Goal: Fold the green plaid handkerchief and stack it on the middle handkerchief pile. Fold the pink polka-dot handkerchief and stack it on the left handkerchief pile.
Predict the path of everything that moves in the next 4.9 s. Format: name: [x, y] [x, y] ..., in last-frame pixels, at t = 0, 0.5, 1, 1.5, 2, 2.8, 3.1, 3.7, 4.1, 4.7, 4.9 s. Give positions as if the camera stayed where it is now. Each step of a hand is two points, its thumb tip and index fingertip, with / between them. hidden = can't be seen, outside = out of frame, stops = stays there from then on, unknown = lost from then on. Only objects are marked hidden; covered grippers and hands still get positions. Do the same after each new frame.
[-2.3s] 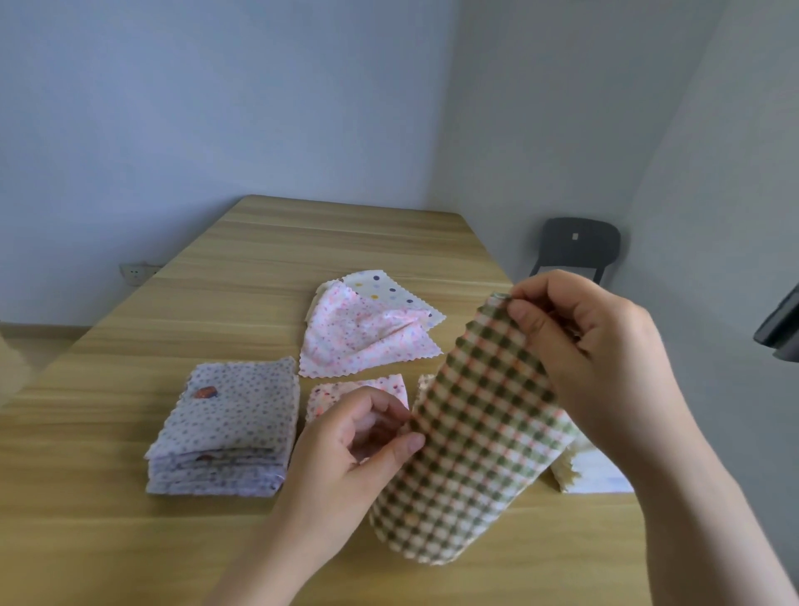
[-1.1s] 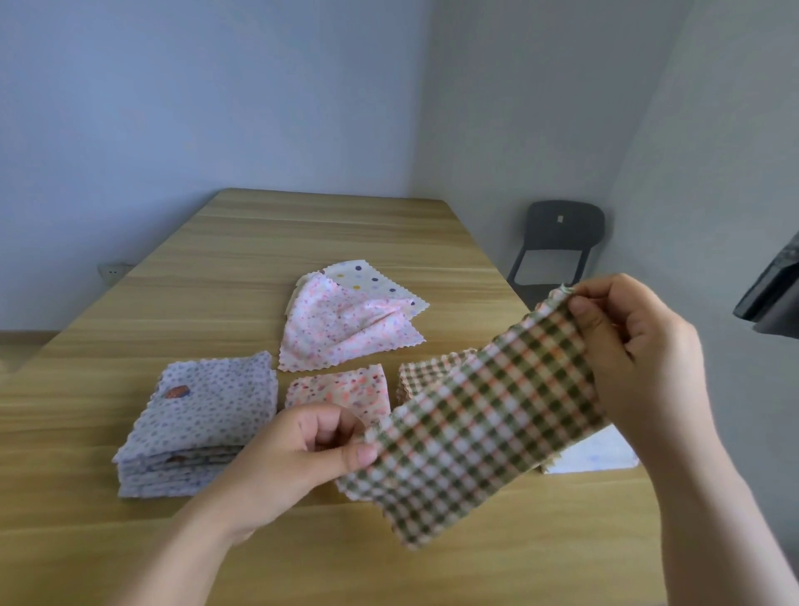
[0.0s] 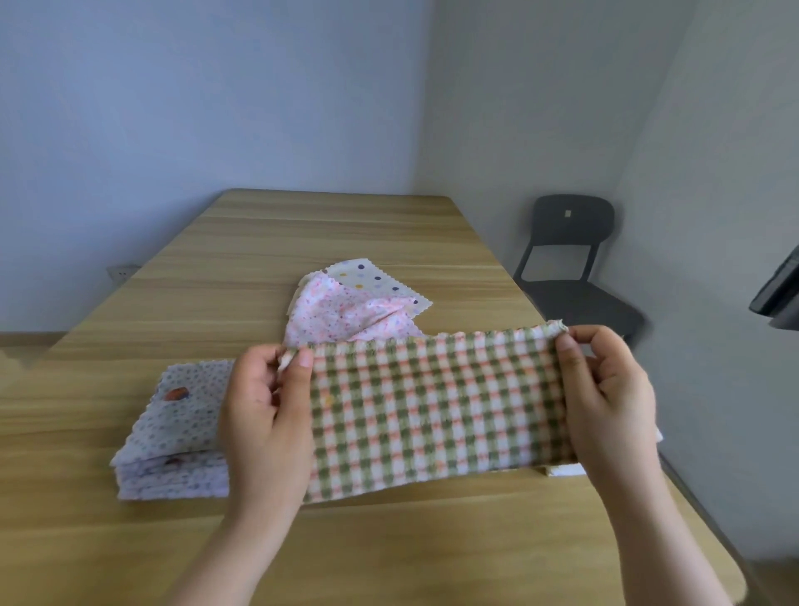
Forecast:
green plaid handkerchief: [434, 410] [420, 403] [414, 417] [407, 416] [395, 410] [460, 367] [455, 387] [449, 393] stops
left hand: [305, 350]/[305, 366] [348, 322]/[333, 341] [400, 363]/[396, 393] [398, 358]/[402, 392] [360, 348]/[362, 371] [404, 322]/[409, 353] [403, 352]/[406, 379] [366, 339]/[375, 337] [324, 346]/[327, 338] [325, 352]/[325, 354] [332, 357]/[326, 345]
right hand: [565, 336]/[552, 346] [530, 344]/[522, 367] [444, 361]/[443, 380] [437, 388]/[391, 373] [449, 364]/[444, 354] [496, 325]/[494, 334] [493, 356]/[494, 355] [458, 336]/[458, 325] [394, 339]/[383, 334] [378, 338]/[371, 342] [381, 325]/[381, 328]

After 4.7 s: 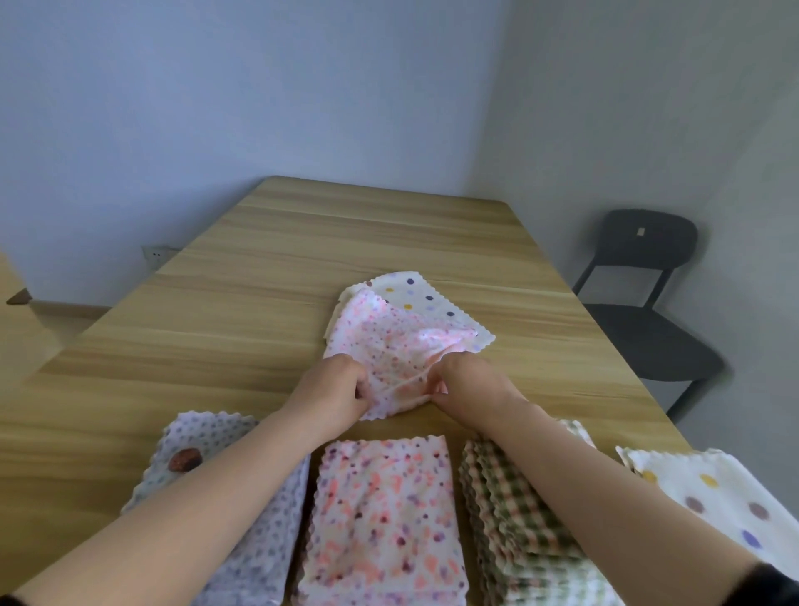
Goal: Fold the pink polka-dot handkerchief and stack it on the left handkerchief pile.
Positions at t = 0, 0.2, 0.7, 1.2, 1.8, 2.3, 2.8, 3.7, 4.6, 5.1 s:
pink polka-dot handkerchief: [392, 352] [395, 348] [411, 361] [410, 392] [402, 401] [430, 363] [562, 299] outside outside outside
left hand: [370, 396]/[369, 398] [377, 404]/[370, 387] [375, 358]/[346, 383] [408, 332]/[412, 338] [384, 329]/[369, 315] [374, 285]/[360, 286] [483, 111]/[375, 181] [480, 466]/[461, 439] [424, 513]/[429, 511] [445, 528]/[470, 526]
right hand: [434, 384]/[425, 386] [441, 370]/[440, 372] [462, 367]/[465, 369] [493, 364]/[492, 368] [464, 336]/[473, 341] [522, 274]/[523, 292] outside [727, 509]/[708, 586] [549, 561]/[540, 533] [475, 548]/[489, 560]

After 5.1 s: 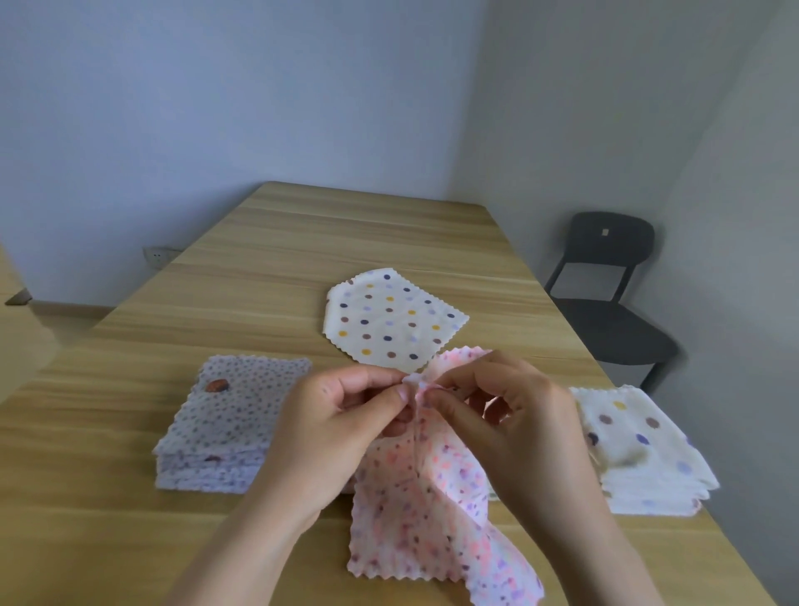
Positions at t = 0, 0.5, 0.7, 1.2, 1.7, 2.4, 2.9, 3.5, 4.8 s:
pink polka-dot handkerchief: [434, 481] [428, 481] [428, 481] [406, 445] [422, 450] [488, 469] [503, 464] [517, 454] [489, 428]
left hand: [406, 390]/[421, 385] [419, 388]/[437, 386] [409, 380]/[430, 396] [371, 324]/[386, 342] [391, 323]/[414, 319] [468, 411]/[465, 407] [463, 462]/[461, 455] [450, 485]/[447, 491] [331, 341]/[353, 357]
right hand: [424, 399]/[432, 402] [422, 394]/[427, 393] [427, 394]/[436, 393] [498, 377]/[498, 348] [522, 386]/[521, 387] [533, 359]/[527, 370] [557, 350]/[547, 358] [585, 333]/[574, 341] [666, 356]/[646, 366]

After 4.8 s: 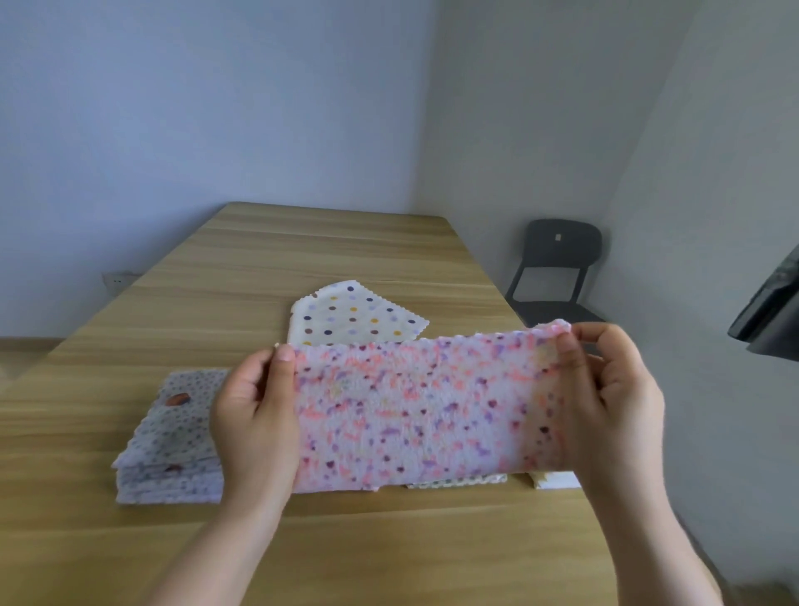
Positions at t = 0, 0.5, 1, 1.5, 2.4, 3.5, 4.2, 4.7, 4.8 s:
pink polka-dot handkerchief: [427, 410] [429, 413] [414, 425] [381, 426] [375, 449] [351, 490] [337, 400] [337, 406] [338, 407]
left hand: [283, 344]/[304, 356] [318, 332]/[318, 374] [361, 363]/[382, 374] [365, 364]/[390, 370] [351, 368]/[366, 394] [301, 402]/[307, 426] [276, 346]/[289, 361] [288, 372]/[302, 375] [289, 378]/[300, 374]
right hand: [569, 334]/[556, 345] [561, 345]/[551, 366] [462, 355]/[462, 392] [407, 364]/[393, 393] [371, 392]/[406, 395] [388, 420]/[395, 393] [376, 366]/[384, 406] [376, 377]/[378, 399] [378, 381]/[378, 397]

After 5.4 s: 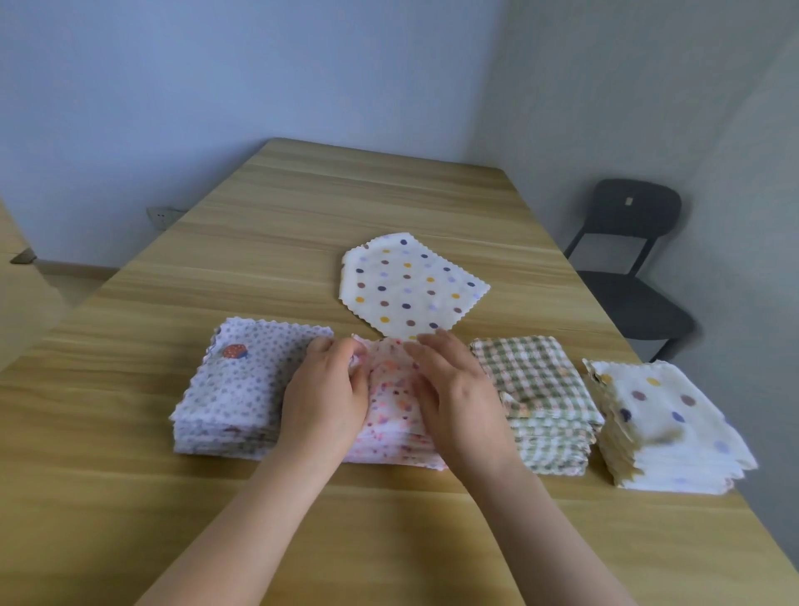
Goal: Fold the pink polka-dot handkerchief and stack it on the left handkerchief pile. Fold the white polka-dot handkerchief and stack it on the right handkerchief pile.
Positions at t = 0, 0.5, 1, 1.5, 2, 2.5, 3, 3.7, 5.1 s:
white polka-dot handkerchief: [408, 286] [408, 286] [408, 286] [410, 275] [408, 263] [436, 247] [493, 188] [486, 409] [456, 430]
left hand: [363, 361]/[359, 348] [352, 342]/[366, 330] [357, 304]/[369, 302] [359, 311]/[361, 287] [359, 283]/[358, 290] [375, 186]/[383, 193] outside/[407, 28] [399, 203]/[354, 263] [424, 302]/[436, 301]
right hand: [427, 375]/[411, 348] [426, 374]/[421, 361] [435, 313]/[430, 312] [385, 329]/[392, 308] [415, 292]/[418, 303] [503, 188]/[500, 209] [707, 15]/[694, 85] [658, 262]/[696, 322] [541, 342]/[557, 348]

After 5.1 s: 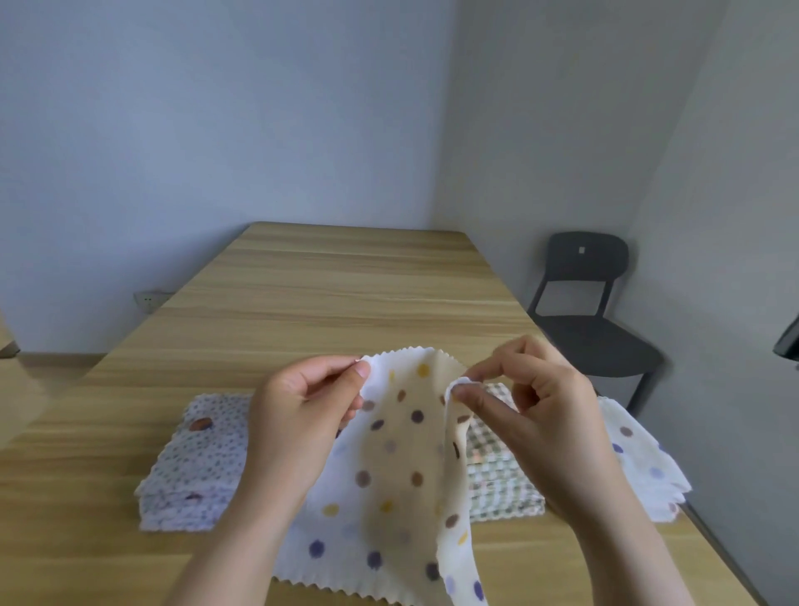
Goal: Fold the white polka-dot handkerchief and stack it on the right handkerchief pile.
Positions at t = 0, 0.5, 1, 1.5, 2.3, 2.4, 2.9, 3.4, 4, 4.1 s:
white polka-dot handkerchief: [390, 475] [420, 491] [415, 495] [421, 505] [389, 489] [388, 486] [391, 466] [422, 467] [449, 492] [450, 490]
left hand: [360, 365]/[369, 364] [387, 361]/[396, 363] [397, 375]/[412, 374] [407, 379]/[420, 367] [351, 360]/[365, 364] [345, 353]/[356, 361] [359, 339]/[381, 363] [352, 339]/[367, 354] [427, 356]/[440, 361] [437, 359]/[447, 357]
right hand: [452, 390]/[462, 394] [443, 406]/[470, 408] [458, 386]/[466, 402] [428, 397]/[433, 404] [454, 400]/[468, 408] [459, 395]/[468, 400] [475, 372]/[483, 374] [483, 384]/[503, 379] [471, 389]/[464, 349] [467, 384]/[458, 355]

